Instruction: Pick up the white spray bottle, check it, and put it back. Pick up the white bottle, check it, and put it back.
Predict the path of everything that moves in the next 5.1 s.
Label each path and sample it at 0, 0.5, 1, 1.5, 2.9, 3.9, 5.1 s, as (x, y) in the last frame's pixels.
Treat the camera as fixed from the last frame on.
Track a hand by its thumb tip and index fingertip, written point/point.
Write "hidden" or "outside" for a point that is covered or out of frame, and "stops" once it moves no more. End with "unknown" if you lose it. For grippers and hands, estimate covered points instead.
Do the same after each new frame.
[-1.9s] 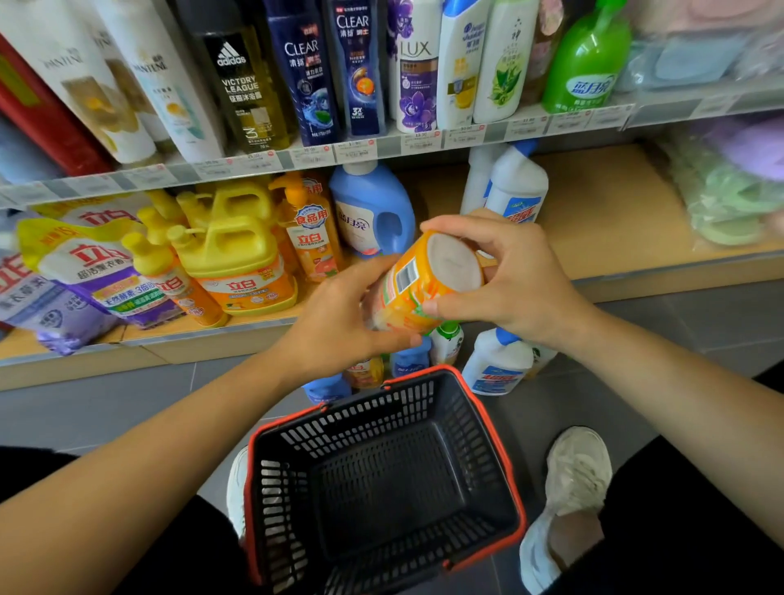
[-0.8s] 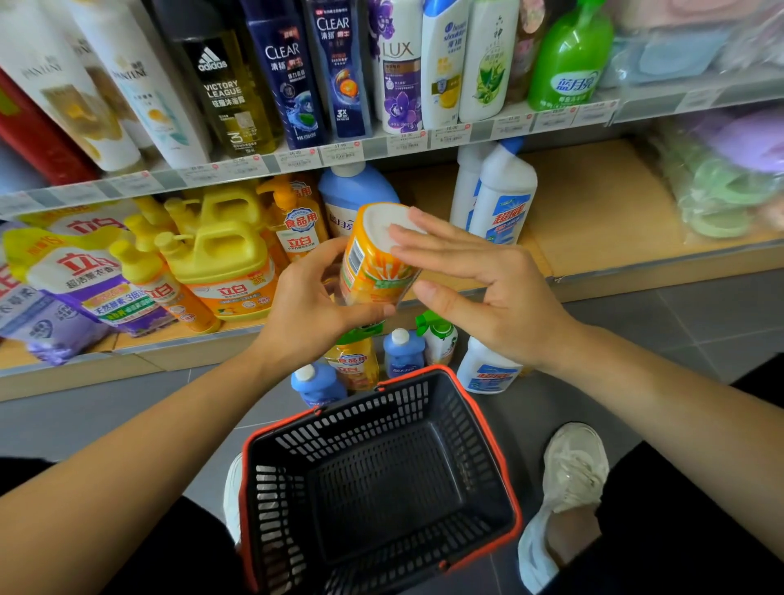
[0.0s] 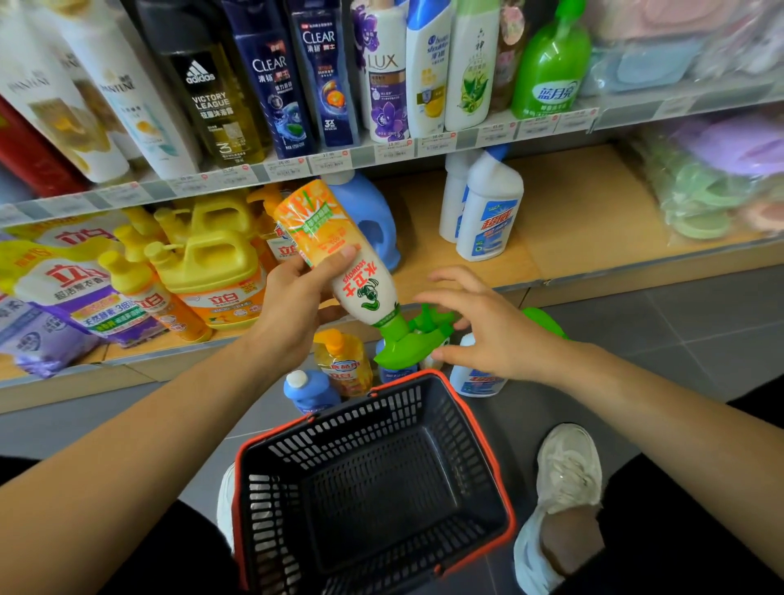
white and orange spray bottle with green trigger: (349, 267) (396, 276) (474, 353) (448, 375) (442, 388) stops
black shopping basket with red handles: (374, 491) (374, 491) (369, 498) (389, 547) (397, 516) stops
white cleaner bottle with angled blue cap: (489, 206) (489, 206) (489, 206) (489, 206) (484, 198) (473, 250) (465, 330)
left hand: (352, 251)/(351, 253) (386, 283)/(399, 287) (389, 413)/(388, 370) (414, 448)/(428, 434) (446, 308)/(442, 307) (432, 232)/(431, 202) (386, 252)/(396, 221)
right hand: (431, 355)/(413, 301) (442, 306)/(438, 278) (461, 306)/(505, 321) (448, 356)/(451, 346) (485, 215)/(512, 171) (478, 281)/(461, 227) (452, 325)/(441, 262)

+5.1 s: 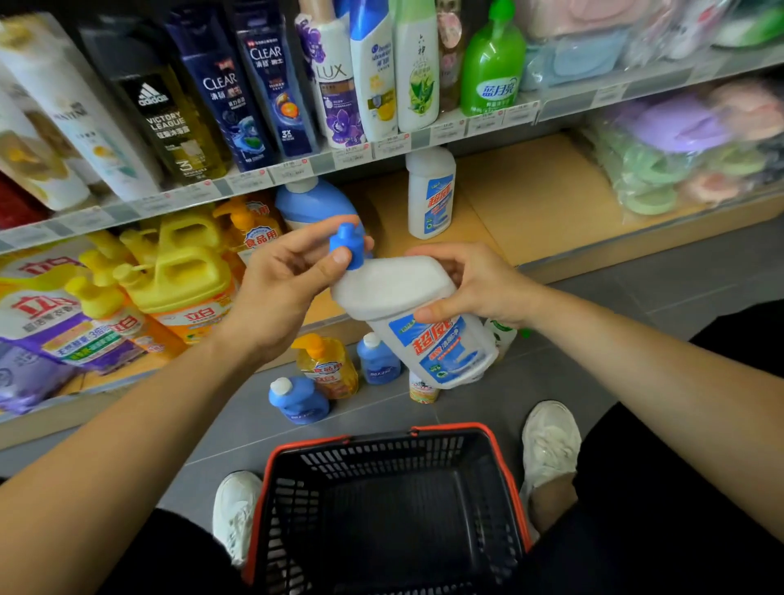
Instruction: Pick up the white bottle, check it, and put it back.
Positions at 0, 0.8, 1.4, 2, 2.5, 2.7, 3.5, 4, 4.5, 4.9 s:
white cleaner bottle with angled blue cap: (414, 313) (408, 314) (408, 272) (370, 263) (348, 245) (360, 249) (392, 318) (398, 321) (380, 336) (385, 331)
left hand: (347, 252)/(354, 222) (351, 255)/(365, 252) (401, 342)/(393, 303) (362, 307)/(382, 296) (350, 294)/(350, 272) (341, 288)/(344, 253) (327, 272)/(352, 273) (370, 312)/(395, 271) (374, 301)/(347, 288) (333, 280)/(334, 286)
right hand: (416, 314)/(400, 256) (399, 327)/(385, 270) (413, 253)/(421, 225) (417, 269)/(407, 218) (406, 303)/(388, 256) (406, 347)/(385, 262) (405, 313)/(400, 270) (390, 319)/(387, 267) (384, 346)/(368, 284) (391, 337)/(378, 275)

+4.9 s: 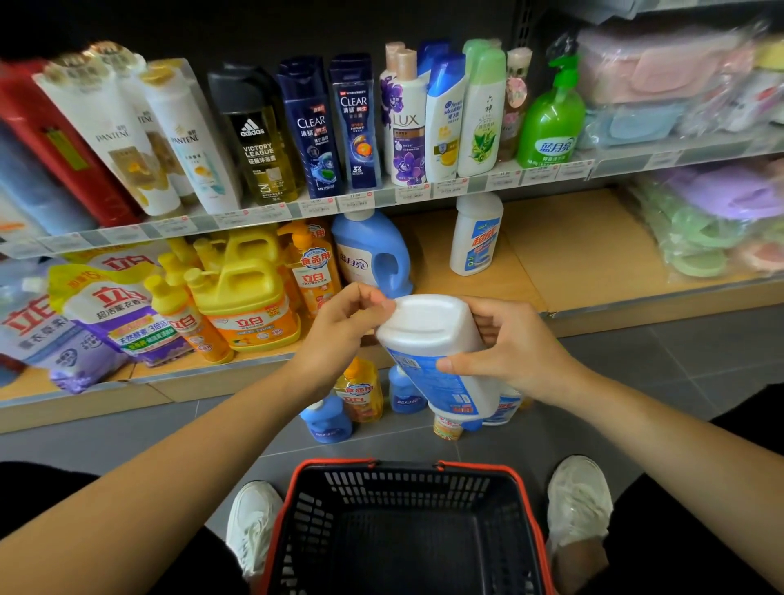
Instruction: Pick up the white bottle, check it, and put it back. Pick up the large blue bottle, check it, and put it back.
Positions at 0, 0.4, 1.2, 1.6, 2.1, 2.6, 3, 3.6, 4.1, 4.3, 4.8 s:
white cleaner bottle with angled blue cap: (439, 358) (452, 329) (438, 318) (396, 358) (388, 409) (384, 415) (378, 420) stops
large blue detergent bottle with white cap: (371, 253) (371, 253) (371, 253) (371, 253) (371, 253) (362, 241) (356, 242) (336, 224) (307, 201) (349, 197) (444, 228)
left hand: (388, 304)/(389, 310) (421, 376)/(423, 357) (376, 347)/(377, 351) (377, 333)/(366, 309) (394, 394)/(381, 382) (393, 399)/(391, 384) (362, 344)/(360, 342) (363, 263)/(336, 230) (378, 226)/(371, 186) (379, 231)/(367, 197) (383, 232)/(366, 196)
right hand: (441, 365)/(435, 305) (471, 304)/(479, 243) (494, 310)/(497, 283) (455, 387)/(452, 382) (429, 313)/(429, 287) (381, 256)/(391, 245) (378, 280)/(381, 281) (408, 295)/(425, 282) (413, 279)/(438, 278) (413, 280)/(438, 280) (402, 284)/(441, 284)

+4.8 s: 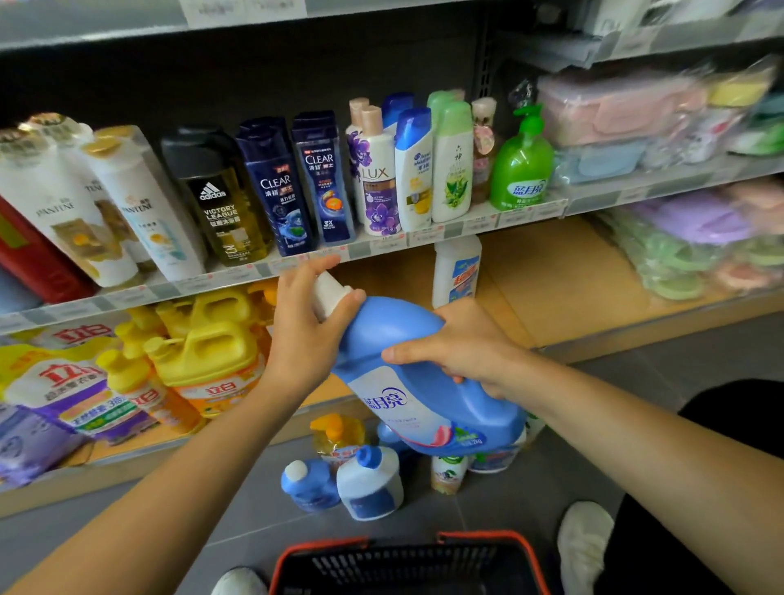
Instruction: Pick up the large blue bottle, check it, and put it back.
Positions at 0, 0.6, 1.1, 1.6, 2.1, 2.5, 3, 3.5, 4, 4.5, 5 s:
large blue detergent bottle with white cap: (419, 374) (445, 347) (468, 349) (469, 354) (475, 358) (460, 368) (428, 380) (386, 332) (363, 329) (372, 317) (382, 291)
left hand: (357, 293)/(337, 256) (413, 378)/(408, 351) (401, 368)/(425, 373) (357, 342)/(429, 393) (347, 342)/(411, 360) (387, 382)/(383, 395) (355, 351)/(344, 343) (370, 324)/(350, 298) (357, 336)/(332, 297) (376, 340)/(335, 292) (383, 306)/(339, 265)
right hand: (381, 352)/(424, 347) (432, 296)/(459, 313) (454, 299)/(435, 300) (503, 261)/(483, 267) (498, 271)/(485, 276) (471, 296)/(456, 298) (425, 333)/(447, 344) (405, 339)/(426, 320) (390, 336)/(395, 307) (461, 303)/(478, 280) (452, 286)/(463, 265)

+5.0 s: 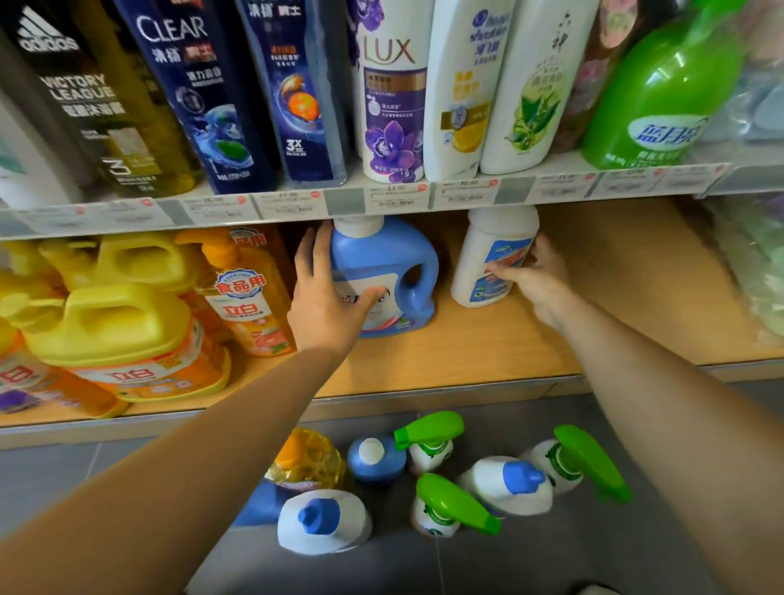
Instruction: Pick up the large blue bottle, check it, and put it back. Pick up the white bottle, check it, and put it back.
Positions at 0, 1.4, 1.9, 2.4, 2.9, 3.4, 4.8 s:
large blue detergent bottle with white cap: (377, 276) (367, 289) stops
left hand: (382, 291)/(325, 221) (261, 297)/(392, 295) (256, 399)/(276, 272) (293, 464)/(288, 453) (261, 407)/(292, 367) (318, 503)/(331, 393) (229, 514)/(304, 472)
right hand: (485, 273)/(507, 246) outside/(434, 476) (393, 587)/(397, 460) outside/(377, 526) outside/(363, 545) (402, 577)/(416, 463) outside/(355, 469)

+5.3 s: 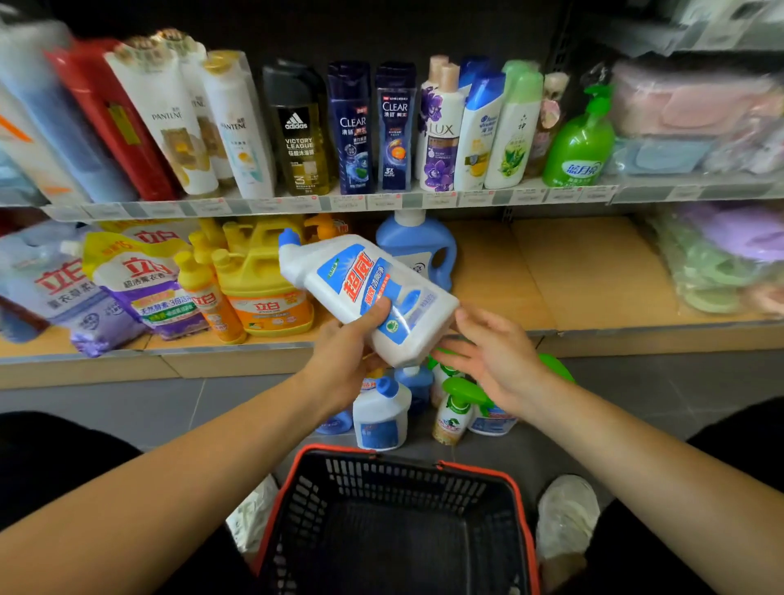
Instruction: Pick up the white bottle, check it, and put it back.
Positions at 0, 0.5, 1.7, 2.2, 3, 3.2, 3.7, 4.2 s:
white cleaner bottle with angled blue cap: (381, 415) (381, 415) (381, 415) (384, 409) (434, 311) (455, 278) (481, 260) (534, 279)
white cleaner bottle with angled blue cap: (371, 294) (383, 276) (496, 289) (516, 259) (524, 251) (526, 249) (521, 213) (521, 213)
left hand: (391, 304)/(387, 302) (403, 318)/(380, 290) (421, 363)/(422, 328) (394, 393)/(385, 381) (433, 277)/(428, 266) (450, 246)/(450, 237) (482, 226)/(481, 211) (475, 300)/(474, 283)
right hand: (452, 316)/(438, 308) (456, 323)/(437, 347) (510, 255)/(517, 228) (527, 229)/(534, 212) (515, 229)/(525, 225) (521, 241)/(535, 224) (480, 275)/(485, 244) (530, 283)/(548, 263)

